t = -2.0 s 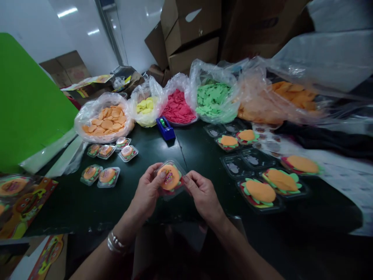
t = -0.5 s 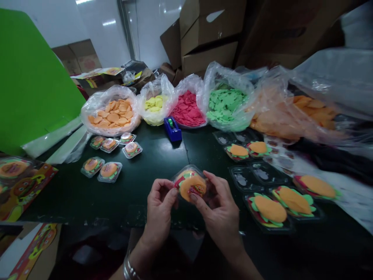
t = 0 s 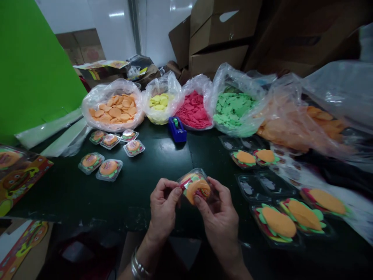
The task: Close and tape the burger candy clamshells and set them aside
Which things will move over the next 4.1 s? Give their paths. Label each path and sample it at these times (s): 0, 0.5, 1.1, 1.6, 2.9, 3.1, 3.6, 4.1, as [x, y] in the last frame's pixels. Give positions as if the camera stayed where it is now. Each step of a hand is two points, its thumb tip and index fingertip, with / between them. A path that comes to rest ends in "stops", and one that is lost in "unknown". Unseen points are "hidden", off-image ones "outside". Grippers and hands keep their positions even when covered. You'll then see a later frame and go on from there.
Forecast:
clear burger candy clamshell: [195, 187] outside outside outside [225, 263] [192, 223] [174, 195] [163, 180]
left hand: [181, 187]/[179, 191] outside outside outside [214, 235]/[206, 229] [188, 201]/[186, 188] [166, 190]/[159, 184] [162, 173]/[162, 170]
right hand: [198, 194]/[207, 182] outside outside outside [248, 257]/outside [209, 203]/[213, 218] [187, 184]/[193, 197] [176, 148]/[180, 150]

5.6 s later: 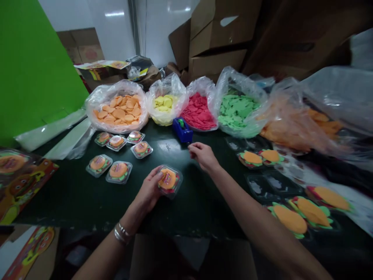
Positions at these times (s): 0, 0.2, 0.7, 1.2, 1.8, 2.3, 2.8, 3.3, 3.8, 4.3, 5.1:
clear burger candy clamshell: [168, 181] [170, 185] [179, 188] [190, 200] [200, 192] [148, 176] [147, 168] stops
clear burger candy clamshell: [288, 220] [288, 220] [288, 220] [288, 220] [288, 220] [288, 220] [288, 220] [227, 208] [203, 203] [201, 205] [199, 203]
left hand: [165, 172]/[164, 167] [167, 176]/[166, 171] [173, 180]/[170, 171] [180, 187]/[184, 181] [192, 183]/[191, 175] [144, 168]/[141, 166] [208, 172]/[207, 160] [215, 172]/[218, 168] [189, 167]/[193, 164] stops
right hand: [188, 146]/[188, 149] [191, 191]/[193, 196] [186, 194]/[192, 199] [200, 208]/[202, 205] [205, 199]/[205, 202] [207, 203]/[204, 200] [305, 252]/[324, 243] [244, 236]/[251, 218] [204, 222]/[203, 187] [201, 218]/[197, 194] [208, 215]/[210, 196]

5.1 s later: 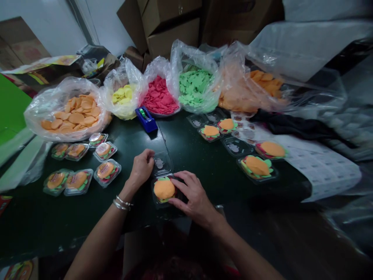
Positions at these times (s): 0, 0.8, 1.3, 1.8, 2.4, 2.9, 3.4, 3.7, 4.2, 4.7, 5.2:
clear burger candy clamshell: [164, 189] [167, 188] [162, 189] [166, 190] [165, 190] [167, 191] [164, 191] [165, 192] [166, 193] [168, 196] [164, 193]
left hand: [151, 158]/[155, 155] [153, 200]/[167, 186] [159, 208]/[169, 194] [160, 200]/[156, 197] [156, 199]/[154, 194] [160, 204]/[160, 178] [156, 185]/[156, 178] [164, 178]/[156, 180] [163, 182]/[161, 183] [162, 192]/[159, 185] [157, 188]/[157, 183]
right hand: [170, 198]/[170, 180] [165, 199]/[175, 169] [166, 205]/[160, 175] [165, 203]/[167, 177] [167, 203]/[162, 179] [169, 207]/[163, 179] [169, 207]/[161, 179] [171, 208]/[163, 179] [172, 210]/[163, 180] [175, 184]/[178, 187] [170, 178]/[174, 182]

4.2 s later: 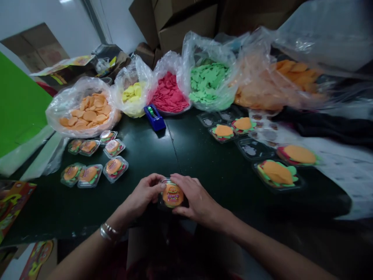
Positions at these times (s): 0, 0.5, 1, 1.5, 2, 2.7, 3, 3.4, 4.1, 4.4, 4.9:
clear burger candy clamshell: [172, 194] [173, 198] [168, 193] [168, 186] [162, 164] [163, 183] [167, 187] [162, 171] [164, 153] [166, 160] [171, 170]
left hand: [168, 184]/[166, 184] [166, 194]/[165, 186] [162, 189]/[163, 184] [161, 173]/[158, 177] [150, 155]/[148, 159] [160, 167]/[163, 165] [164, 169]/[164, 170] [161, 155]/[157, 156] [150, 140]/[147, 142] [150, 148]/[148, 151] [176, 150]/[175, 150]
right hand: [176, 213]/[169, 181] [181, 187]/[184, 190] [176, 180]/[180, 184] [171, 173]/[176, 176] [176, 160]/[179, 172] [177, 174]/[183, 186] [182, 176]/[188, 191] [172, 156]/[181, 166] [180, 161]/[183, 177] [183, 162]/[186, 178] [190, 169]/[197, 185]

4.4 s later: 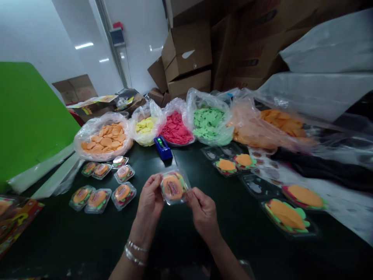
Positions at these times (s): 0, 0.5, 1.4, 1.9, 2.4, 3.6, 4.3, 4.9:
clear burger candy clamshell: [174, 187] [179, 196] [181, 244] [179, 253] [163, 219] [166, 230] [162, 237] [163, 235]
left hand: [161, 174]/[159, 177] [183, 178]/[183, 179] [182, 253]/[189, 238] [177, 254]/[189, 234] [161, 238]/[159, 200] [158, 215]/[162, 209] [163, 224]/[165, 216] [159, 241]/[154, 244]
right hand: [190, 190]/[192, 207] [195, 197]/[203, 215] [183, 254]/outside [183, 268]/outside [169, 239]/[164, 199] [164, 249]/[163, 209] [157, 250]/[158, 214] [159, 245]/[159, 208]

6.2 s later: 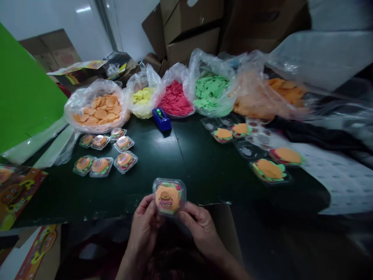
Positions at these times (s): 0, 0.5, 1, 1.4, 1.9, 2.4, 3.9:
clear burger candy clamshell: [168, 198] [178, 211] [183, 256] [192, 278] outside [192, 262] [177, 255]
left hand: [157, 201]/[157, 198] [162, 208]/[162, 206] [180, 238]/[181, 239] [187, 251]/[186, 250] [189, 253]/[187, 261] [187, 235]/[181, 241] [170, 238]/[174, 234]
right hand: [178, 212]/[179, 225] [193, 203]/[202, 219] [190, 236]/[193, 242] [197, 252]/[203, 264] [201, 258]/[209, 272] [200, 241]/[208, 254] [177, 233]/[181, 240]

